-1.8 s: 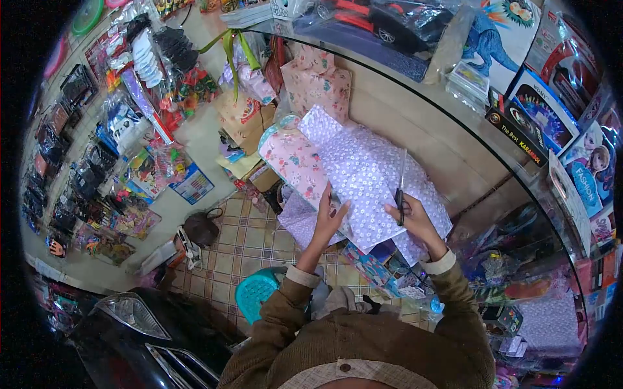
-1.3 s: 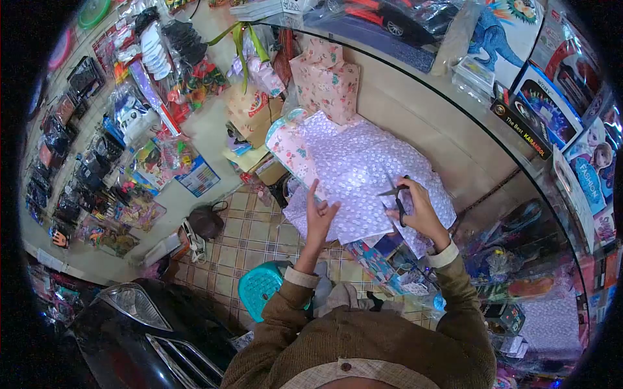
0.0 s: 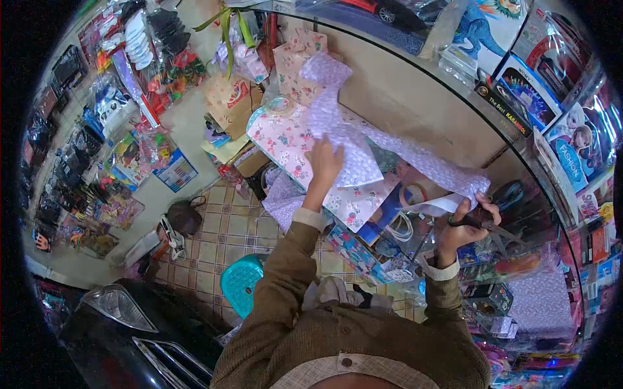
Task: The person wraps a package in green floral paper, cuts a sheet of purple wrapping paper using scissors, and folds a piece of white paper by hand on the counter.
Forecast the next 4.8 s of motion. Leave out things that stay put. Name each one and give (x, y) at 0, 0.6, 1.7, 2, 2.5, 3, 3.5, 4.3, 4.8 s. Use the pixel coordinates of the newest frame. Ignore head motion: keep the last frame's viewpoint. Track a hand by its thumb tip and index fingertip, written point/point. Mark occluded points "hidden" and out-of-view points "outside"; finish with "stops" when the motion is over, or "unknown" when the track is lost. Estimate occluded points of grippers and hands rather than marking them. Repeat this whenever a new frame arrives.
black-handled scissors: (484, 225) (341, 188) (363, 134) (361, 133) (357, 132) stops
long strip of purple floral paper with white back: (336, 126) (355, 137) (305, 119) hidden hidden hidden (180, 236) (214, 219) (227, 210)
wide sheet of purple floral paper with white back: (428, 165) (363, 191) (308, 190) (316, 171) (309, 146) (251, 176) (214, 184) (279, 187) (289, 203)
left hand: (342, 147)/(323, 133) (329, 159)/(342, 155) (279, 207)/(277, 193) (294, 188)/(286, 175) (298, 174)/(293, 168) (254, 192)/(256, 188) (195, 272)/(197, 272) (214, 233)/(216, 235) (222, 218)/(225, 215)
right hand: (465, 199)/(484, 205) (368, 197)/(361, 178) (374, 136)/(366, 132) (356, 111)/(356, 110) (333, 90)/(315, 99) (276, 185)/(264, 165) (225, 228)/(212, 225) (275, 204)/(281, 203) (237, 205)/(238, 205)

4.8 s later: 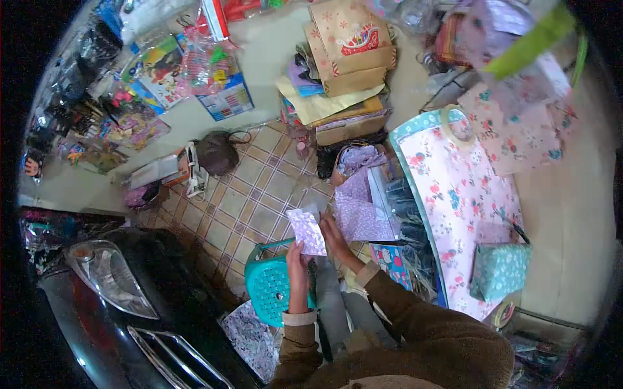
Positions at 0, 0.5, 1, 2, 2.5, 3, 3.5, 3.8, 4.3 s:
green floral wrapped package: (500, 270) (500, 270) (500, 270) (546, 260) (550, 196) (545, 188) stops
long strip of purple floral paper with white back: (308, 231) (364, 296) (508, 320) (466, 182) (462, 191) (458, 191) (455, 193) (469, 195) (484, 232)
left hand: (298, 244)/(301, 238) (335, 310)/(345, 291) (405, 289)/(403, 273) (467, 169)/(456, 151) (466, 179)/(454, 159) (461, 181)/(451, 163) (459, 179)/(449, 161) (474, 186)/(465, 169) (498, 212)/(489, 199)
right hand: (321, 221)/(318, 214) (396, 316)/(391, 279) (508, 326)/(521, 322) (550, 268)/(573, 252) (546, 194)/(558, 228) (535, 192)/(549, 212) (523, 210)/(539, 212) (522, 232)/(535, 224) (489, 253)/(499, 235)

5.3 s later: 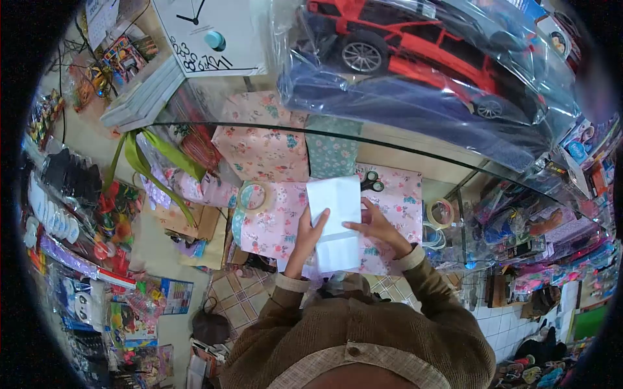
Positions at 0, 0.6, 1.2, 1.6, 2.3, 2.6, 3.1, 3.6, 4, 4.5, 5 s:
long strip of purple floral paper with white back: (336, 222) (343, 216) (343, 214) (340, 217) (342, 216) (342, 218) (342, 219) (343, 218) (334, 214) (317, 216) (322, 215)
left hand: (327, 212)/(324, 203) (330, 215)/(324, 196) (338, 231)/(337, 212) (332, 243)/(328, 220) (337, 249)/(338, 220) (337, 245)/(338, 217) (334, 247)/(338, 222) (331, 241)/(331, 216) (272, 225)/(288, 204) (268, 211)/(280, 197) (342, 248)/(343, 232)
right hand: (346, 225)/(348, 203) (352, 214)/(345, 194) (355, 216)/(350, 207) (354, 215)/(351, 208) (354, 214)/(351, 200) (352, 215)/(351, 198) (354, 215)/(353, 197) (354, 213)/(354, 193) (370, 218)/(361, 205) (359, 231)/(353, 222) (351, 227)/(349, 219)

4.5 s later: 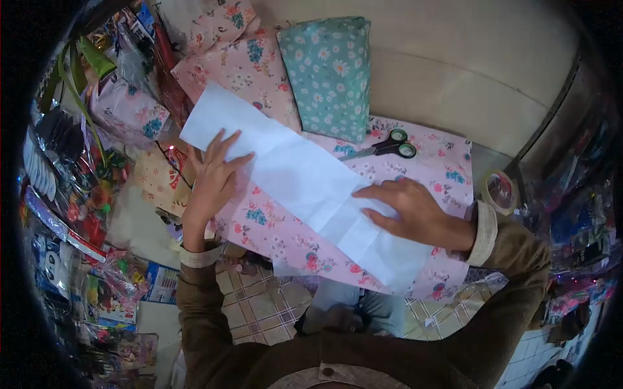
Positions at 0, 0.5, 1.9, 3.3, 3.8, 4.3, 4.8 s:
long strip of purple floral paper with white back: (302, 183) (305, 178) (317, 174) (318, 172) (316, 178) (321, 169) (322, 169)
left hand: (234, 174)/(251, 153) (338, 242)/(342, 213) (339, 233)/(343, 201) (327, 245)/(356, 235) (323, 258)/(352, 236) (330, 260)/(352, 238) (334, 260)/(348, 237)
right hand: (371, 214)/(362, 198) (357, 204)/(354, 190) (385, 233)/(383, 228) (382, 233)/(380, 225) (381, 228)/(383, 221) (368, 283)/(361, 242) (391, 279)/(389, 233)

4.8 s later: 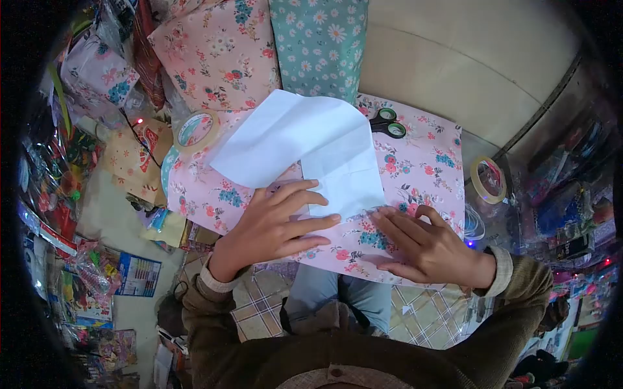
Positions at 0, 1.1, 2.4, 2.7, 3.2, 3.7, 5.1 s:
left hand: (318, 246)/(334, 221) (322, 230)/(323, 216) (307, 224)/(305, 221) (318, 213)/(320, 204) (322, 215)/(332, 199) (313, 222)/(340, 212) (313, 237)/(336, 218)
right hand: (383, 267)/(382, 217) (358, 247)/(352, 207) (369, 220)/(367, 208) (380, 207)/(374, 199) (382, 215)/(376, 203) (381, 215)/(379, 211) (377, 216)/(364, 206)

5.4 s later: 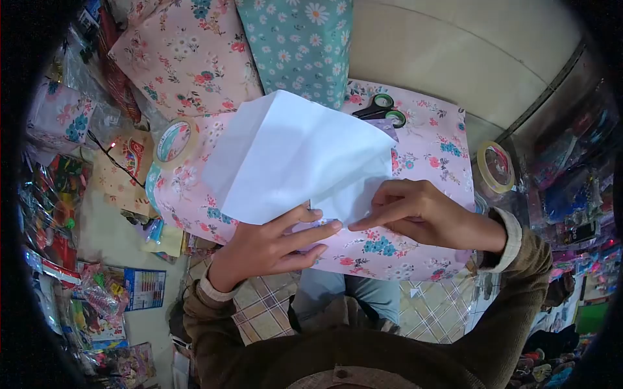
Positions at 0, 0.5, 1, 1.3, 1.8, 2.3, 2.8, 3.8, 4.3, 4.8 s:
long strip of purple floral paper with white back: (304, 156) (303, 157) (303, 157) (304, 158) (301, 159) (302, 163) (316, 115) (405, 139) (418, 146) (418, 149)
left hand: (312, 247)/(335, 229) (313, 245)/(335, 227) (312, 245)/(335, 227) (312, 247)/(334, 228) (313, 247)/(334, 227) (305, 247)/(308, 233) (300, 210)/(292, 173) (357, 228)/(375, 219) (355, 233)/(370, 225) (339, 229)/(357, 221)
right hand: (385, 229)/(359, 226) (385, 228)/(357, 228) (397, 240)/(374, 231) (407, 244)/(388, 230) (425, 247)/(406, 228) (417, 255)/(408, 229) (373, 240)/(366, 230) (464, 210)/(460, 175) (420, 246)/(409, 229) (419, 234)/(409, 217)

